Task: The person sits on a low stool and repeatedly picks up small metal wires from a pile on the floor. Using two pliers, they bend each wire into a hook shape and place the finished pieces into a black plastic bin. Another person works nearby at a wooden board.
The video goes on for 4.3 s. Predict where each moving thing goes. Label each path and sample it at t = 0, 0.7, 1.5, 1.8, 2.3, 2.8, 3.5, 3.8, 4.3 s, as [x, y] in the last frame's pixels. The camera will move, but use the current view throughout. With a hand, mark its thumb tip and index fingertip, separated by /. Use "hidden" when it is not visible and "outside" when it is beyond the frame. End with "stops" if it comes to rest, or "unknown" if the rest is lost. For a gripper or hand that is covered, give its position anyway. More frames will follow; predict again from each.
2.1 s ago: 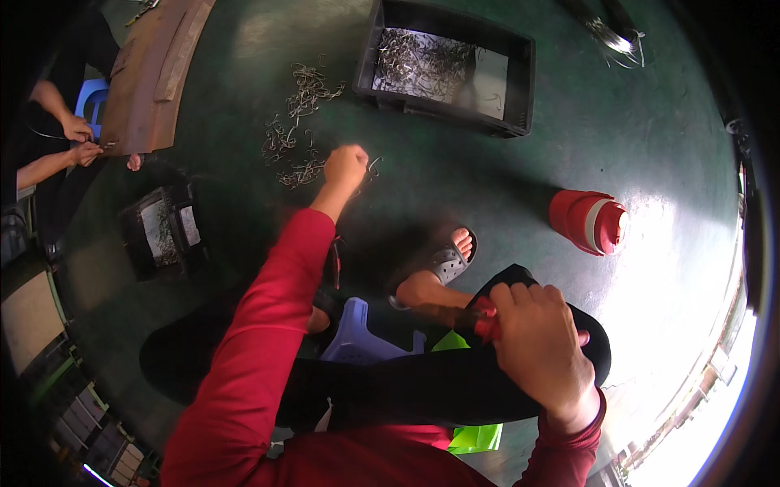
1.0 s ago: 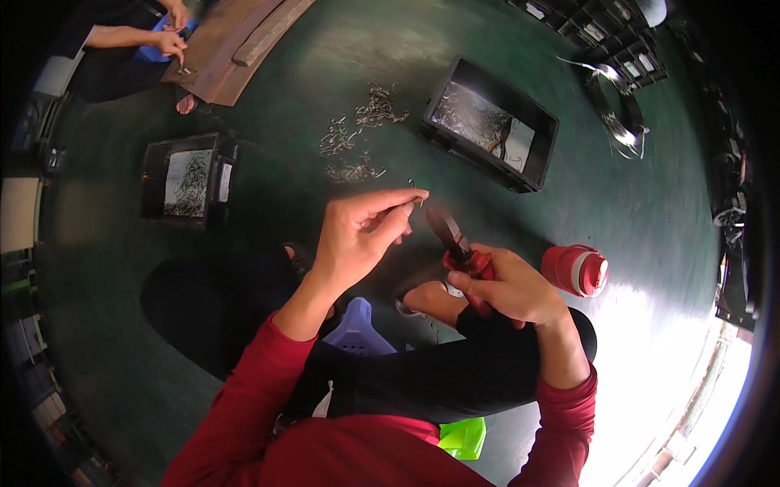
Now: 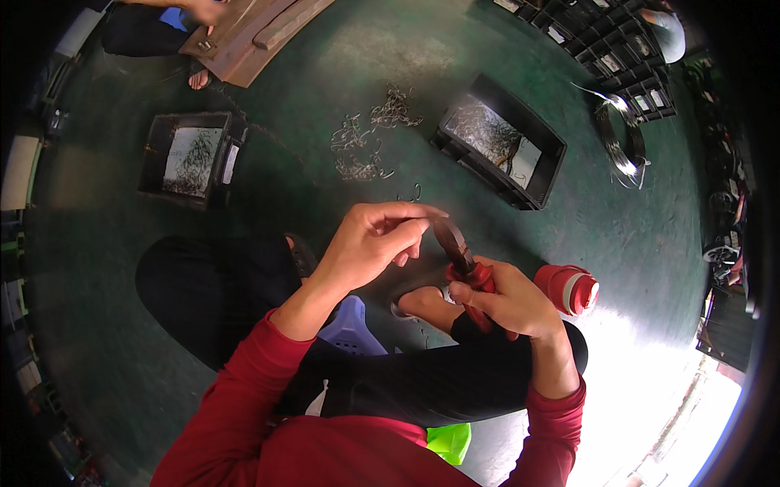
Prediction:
red-handled pliers: [469, 273] [485, 267] [485, 267] [479, 258] [437, 286] [450, 277] [458, 270] [448, 278] [409, 271]
small metal wire hook: [433, 218] [452, 231] [458, 235] [446, 219] [415, 202] [420, 209] [422, 214] [399, 193] [406, 203]
left hand: [422, 222]/[441, 217] [427, 236]/[448, 226] [431, 247]/[448, 229] [428, 231]/[438, 217] [407, 201]/[413, 197] [407, 207]/[419, 190] [411, 221]/[415, 219] [394, 198]/[406, 195] [394, 194]/[398, 187]
right hand: [451, 287]/[455, 280] [459, 275]/[471, 266] [460, 266]/[473, 255] [459, 263]/[471, 250] [425, 297]/[407, 298] [427, 285]/[426, 284] [440, 279]/[449, 268] [426, 288]/[429, 282] [390, 277]/[388, 277]

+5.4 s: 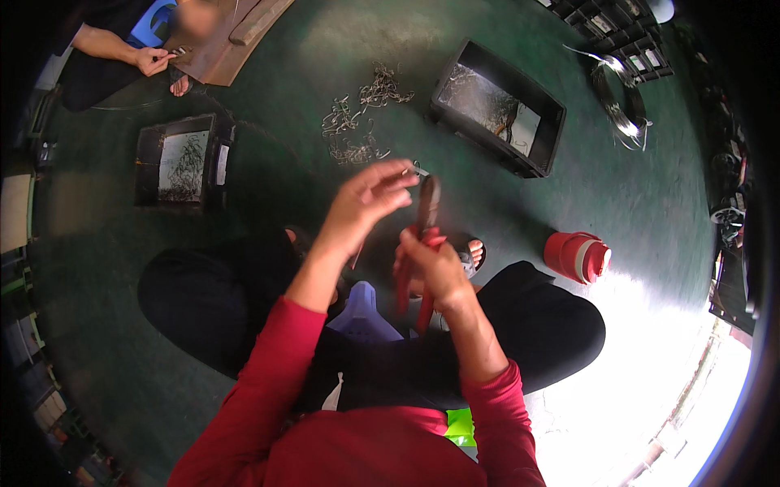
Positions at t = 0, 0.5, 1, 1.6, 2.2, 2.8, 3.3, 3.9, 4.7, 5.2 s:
red-handled pliers: [424, 240] [457, 231] [461, 234] [448, 237] [440, 234] [433, 230] [432, 229] [451, 240] [435, 254] [433, 248]
pliers with red and black handles: [357, 251] [361, 213] [376, 204] [402, 214] [402, 216] [406, 213] [402, 212] [365, 212] [361, 247] [361, 247]
small metal wire hook: [419, 170] [465, 170] [467, 177] [450, 176] [440, 181] [439, 175] [439, 176] [457, 178] [428, 186] [421, 188]
left hand: [390, 187]/[392, 167] [360, 251]/[342, 218] [378, 224]/[376, 210] [387, 250]/[390, 208] [388, 251]/[392, 210] [385, 255]/[389, 208] [383, 253]/[385, 207] [369, 228]/[354, 207] [425, 186]/[430, 179] [417, 191]/[414, 185]
right hand: [405, 233]/[402, 244] [442, 221]/[439, 231] [464, 215]/[446, 227] [436, 225]/[426, 239] [424, 226]/[420, 249] [419, 223]/[429, 239] [417, 223]/[430, 239] [453, 224]/[434, 236] [431, 261]/[398, 249] [422, 261]/[417, 244]

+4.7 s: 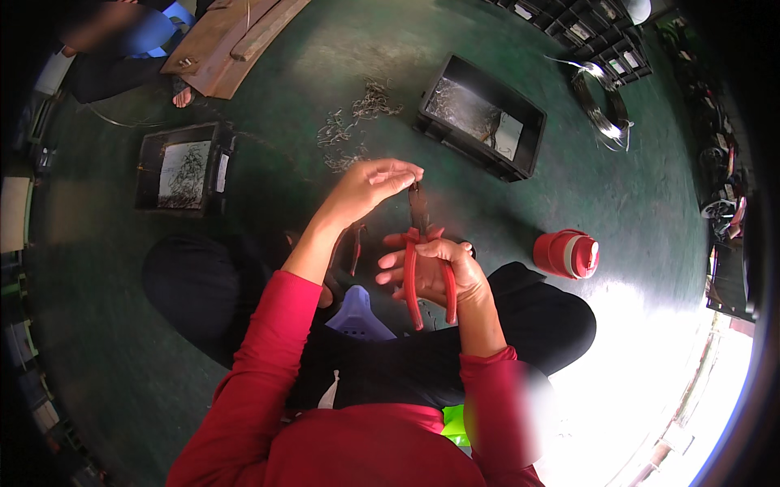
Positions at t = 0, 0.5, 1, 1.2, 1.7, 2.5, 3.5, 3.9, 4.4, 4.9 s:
red-handled pliers: [424, 242] [423, 243] [425, 243] [425, 244] [439, 237] [461, 240] [487, 270] [474, 278] [462, 276] [464, 275]
small metal wire hook: [416, 180] [409, 186] [407, 184] [408, 185] [414, 188] [402, 176] [455, 120] hidden hidden hidden
left hand: [412, 180]/[417, 175] [405, 187]/[403, 183] [401, 187]/[399, 189] [401, 187]/[399, 189] [405, 191]/[419, 191] [402, 184]/[413, 193] [453, 133]/[451, 129] [365, 178]/[365, 179] [402, 184]/[402, 178] [400, 183]/[401, 182]
right hand: [420, 247]/[390, 241] [413, 255]/[408, 241] [413, 253]/[408, 239] [414, 253]/[411, 242] [436, 246]/[441, 230] [450, 253]/[453, 220] [472, 266]/[486, 256] [466, 282]/[473, 264] [471, 281]/[468, 260] [473, 282]/[469, 260]

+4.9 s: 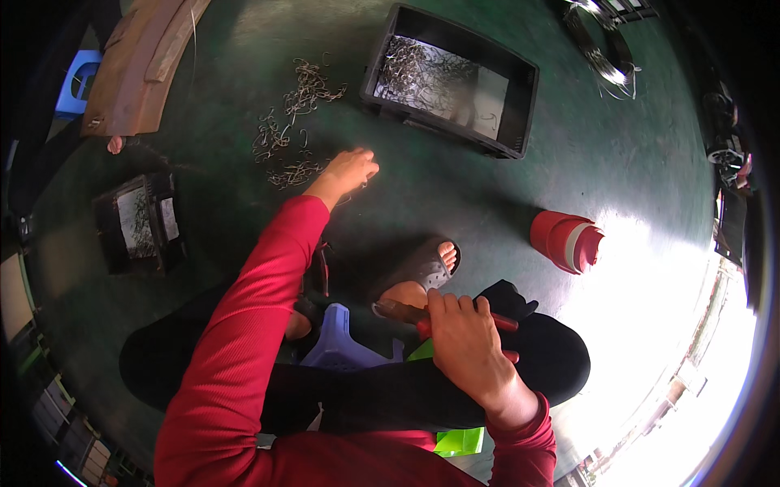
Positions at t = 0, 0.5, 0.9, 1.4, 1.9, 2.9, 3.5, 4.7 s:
red-handled pliers: [434, 321] [475, 278] [474, 282] [436, 317] [434, 315] [441, 294] [435, 282] [405, 338]
small metal wire hook: [369, 174] [384, 161] [386, 212] [375, 239] [371, 242] [399, 245] [391, 231] [341, 247]
left hand: [363, 177]/[364, 176] [383, 169]/[389, 167] [374, 222]/[386, 213] [354, 278]/[380, 264] [349, 283]/[376, 270] [354, 295]/[382, 277] [354, 280]/[379, 255] [300, 285]/[310, 246]
right hand: [446, 326]/[439, 303] [470, 299]/[479, 247] [453, 307]/[460, 258] [417, 347]/[415, 294] [414, 344]/[413, 302] [408, 298]/[427, 284] [412, 285]/[431, 267] [369, 356]/[366, 341]

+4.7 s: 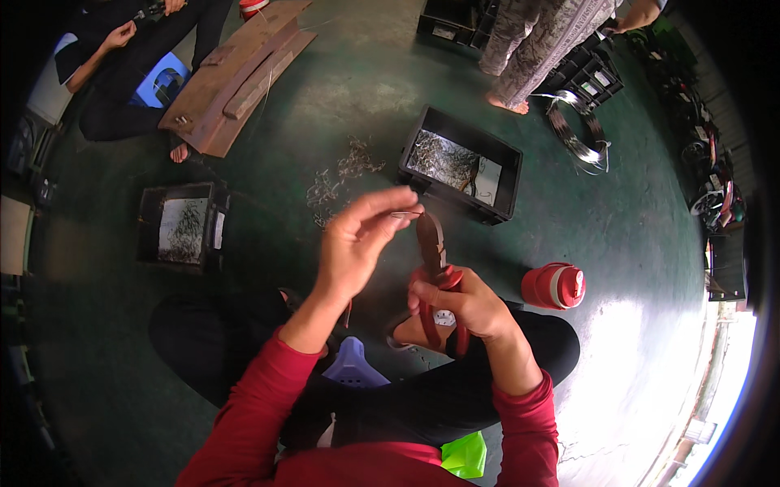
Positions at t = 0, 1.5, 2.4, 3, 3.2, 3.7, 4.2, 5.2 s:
red-handled pliers: [440, 279] [463, 273] [461, 268] [470, 266] [468, 267] [468, 299] [472, 317] [476, 268]
small metal wire hook: [407, 214] [441, 232] [418, 225] [383, 219] [382, 218] hidden hidden hidden
left hand: [394, 210]/[403, 192] [421, 239]/[438, 227] [409, 229]/[422, 223] [364, 198]/[398, 197] [355, 188]/[398, 195] [418, 141]/[428, 156] [369, 238]/[367, 233] [375, 248]/[370, 242]
right hand: [417, 288]/[410, 290] [437, 276]/[453, 267] [446, 277]/[456, 264] [457, 276]/[469, 263] [454, 277]/[466, 263] [470, 304]/[477, 291] [475, 320]/[477, 306] [458, 266]/[471, 258]

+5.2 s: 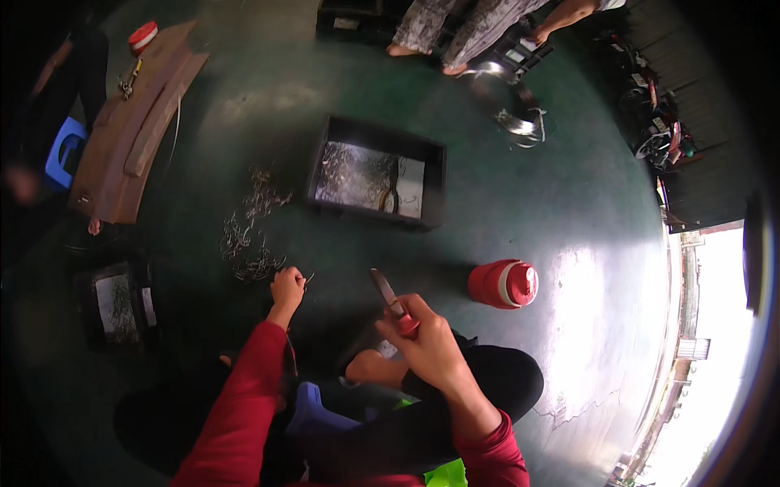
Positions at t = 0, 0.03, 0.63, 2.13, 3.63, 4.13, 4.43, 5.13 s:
red-handled pliers: [402, 319] [402, 318] [381, 301] [374, 316] [365, 303] [360, 318] [355, 326] [364, 323]
small metal wire hook: [308, 279] [309, 275] [314, 319] [323, 330] [307, 317] [313, 332] [318, 354] [264, 318]
left hand: [304, 279]/[298, 275] [304, 278]/[299, 274] [312, 315]/[313, 306] [312, 316]/[321, 306] [305, 308]/[306, 303] [296, 313]/[309, 302] [312, 342]/[321, 333] [263, 313]/[277, 298]
right hand: [380, 323]/[394, 306] [379, 323]/[394, 305] [349, 316]/[362, 299] [343, 330]/[350, 320] [335, 315]/[344, 302] [333, 330]/[337, 319] [333, 343]/[323, 324] [347, 350]/[351, 326]

